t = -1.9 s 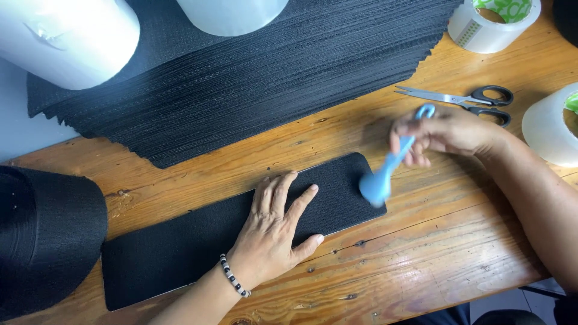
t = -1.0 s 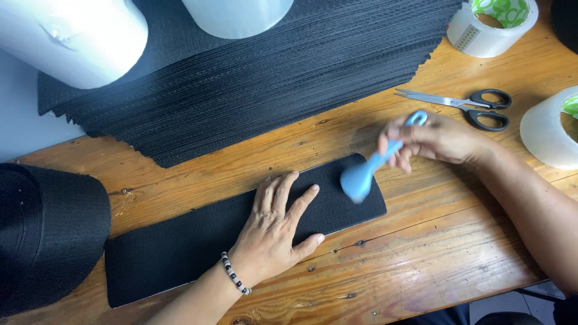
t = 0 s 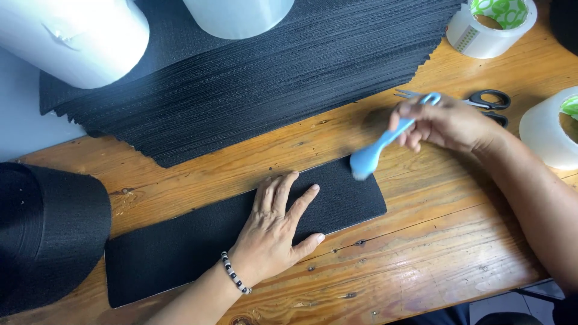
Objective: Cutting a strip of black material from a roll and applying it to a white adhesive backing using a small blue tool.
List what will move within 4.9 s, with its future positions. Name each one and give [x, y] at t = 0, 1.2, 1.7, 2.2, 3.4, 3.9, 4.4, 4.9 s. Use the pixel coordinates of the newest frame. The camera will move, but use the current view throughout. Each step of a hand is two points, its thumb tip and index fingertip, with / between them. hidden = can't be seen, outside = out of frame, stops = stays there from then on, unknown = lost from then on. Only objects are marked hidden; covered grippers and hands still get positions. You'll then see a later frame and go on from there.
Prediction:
small light blue brush: [385, 141] [376, 166] [367, 157] [361, 147] [360, 188] [353, 161] [345, 156] [349, 152]
black strip on white backing: [246, 230] [254, 227] [258, 226] [263, 223] [270, 219] [274, 218] stops
left hand: [322, 236]/[316, 184] [324, 239]/[322, 187] [323, 238]/[320, 187] [325, 238]/[313, 183] [321, 234]/[310, 178] [321, 233]/[304, 172] stops
right hand: [402, 112]/[391, 130] [387, 139]/[380, 156] [381, 132]/[375, 150] [381, 122]/[368, 138] [371, 163]/[367, 182] [371, 138]/[361, 155] [366, 139]/[353, 152] [370, 131]/[359, 147]

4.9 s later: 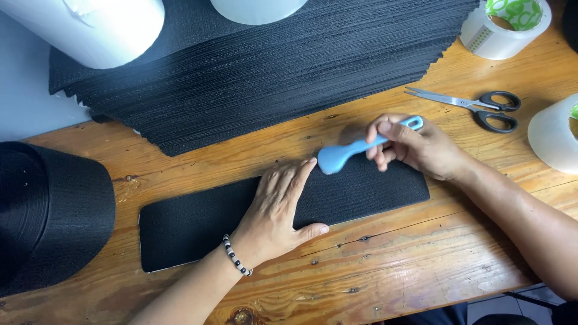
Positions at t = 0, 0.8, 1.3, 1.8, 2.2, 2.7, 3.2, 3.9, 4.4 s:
small light blue brush: [359, 147] [373, 162] [380, 174] [374, 177] [371, 158] [365, 180] [362, 188] [347, 154] [339, 166]
black strip on white backing: [283, 209] [295, 204] [308, 196] stops
left hand: [330, 227]/[312, 162] [326, 227]/[315, 163] [318, 225]/[312, 161] [319, 225]/[313, 161] [319, 225]/[313, 161] [320, 225]/[313, 161] [319, 225]/[313, 161] [317, 227]/[312, 158] [322, 224]/[306, 148]
right hand: [381, 127]/[369, 142] [385, 138]/[381, 156] [389, 147]/[388, 167] [384, 150]/[382, 171] [389, 134]/[381, 153] [378, 155]/[373, 175] [373, 163]/[368, 181] [364, 136]/[351, 151] [355, 144]/[344, 161]

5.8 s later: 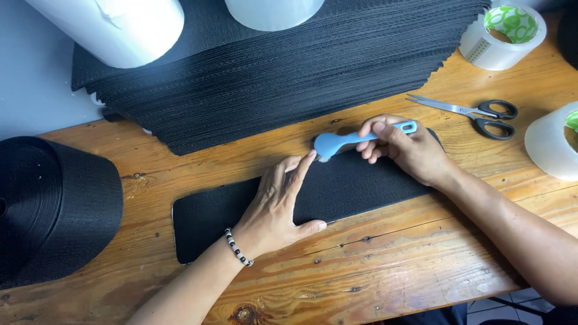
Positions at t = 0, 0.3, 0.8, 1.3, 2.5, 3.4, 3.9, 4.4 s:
small light blue brush: [354, 138] [360, 186] [350, 162] [345, 170] [359, 133] [364, 143] [362, 137] [357, 144]
black strip on white backing: [312, 195] [312, 195] [313, 195] [314, 195] [346, 173] [347, 174] [349, 177] [353, 180]
left hand: [326, 223]/[313, 149] [326, 224]/[312, 149] [325, 223]/[313, 150] [326, 223]/[315, 151] [313, 216]/[305, 144] [313, 217]/[306, 147] [313, 219]/[308, 149] [315, 221]/[311, 150]
right hand: [375, 126]/[360, 136] [372, 161]/[359, 174] [369, 145]/[357, 157] [362, 151]/[350, 166] [381, 121]/[365, 130] [383, 125]/[369, 135] [384, 119]/[369, 131] [378, 125]/[362, 140]

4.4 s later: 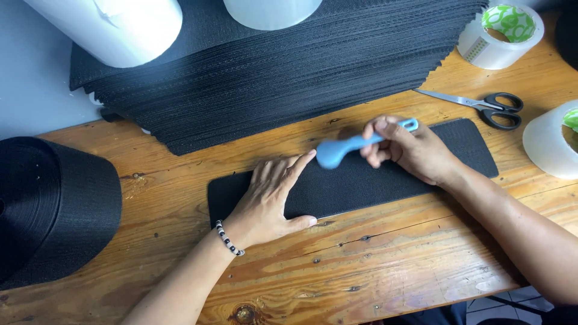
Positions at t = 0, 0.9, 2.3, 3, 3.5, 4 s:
small light blue brush: [356, 144] [348, 152] [353, 136] [338, 144] [326, 173] [329, 157]
left hand: [314, 221]/[310, 149] [319, 221]/[313, 151] [283, 231]/[272, 158] [287, 230]/[272, 158] [285, 230]/[273, 158] [285, 230]/[271, 165]
right hand: [377, 124]/[361, 139] [368, 135]/[353, 148] [375, 123]/[361, 134] [356, 124]/[343, 136] [341, 154]/[332, 168] [349, 139]/[339, 154]

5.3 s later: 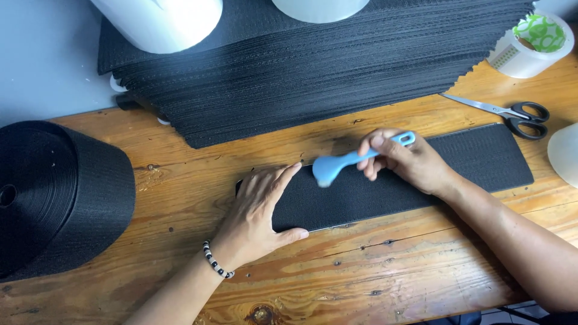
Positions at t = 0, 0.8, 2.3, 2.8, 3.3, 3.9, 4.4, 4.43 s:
small light blue brush: [352, 159] [342, 179] [349, 182] [350, 165] [352, 180] [351, 185] [354, 189] [354, 189]
right hand: [372, 140]/[357, 155] [358, 158]/[347, 176] [365, 161]/[358, 180] [370, 153]/[361, 170] [370, 164]/[359, 181] [369, 169]/[361, 186] [372, 178]/[366, 194] [372, 179]/[366, 194]

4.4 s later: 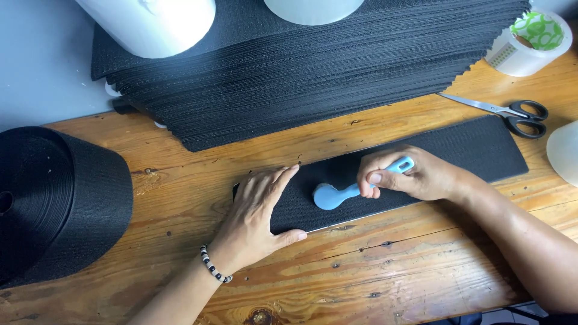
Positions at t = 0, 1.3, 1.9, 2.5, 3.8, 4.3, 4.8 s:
small light blue brush: [352, 190] [364, 126] [351, 161] [337, 187] [339, 175] [334, 183] [335, 192]
black strip on white backing: [381, 181] [381, 180] [381, 181] [390, 186] [397, 178] stops
left hand: [306, 234]/[295, 168] [308, 235]/[295, 169] [308, 236]/[295, 169] [315, 243]/[303, 172] [279, 242]/[275, 162] [279, 241]/[275, 161] [282, 240]/[280, 161]
right hand: [370, 180]/[365, 196] [385, 124]/[370, 135] [371, 139]/[363, 156] [353, 167]/[346, 184] [356, 155]/[349, 172] [351, 163]/[345, 182] [349, 173]/[345, 190]

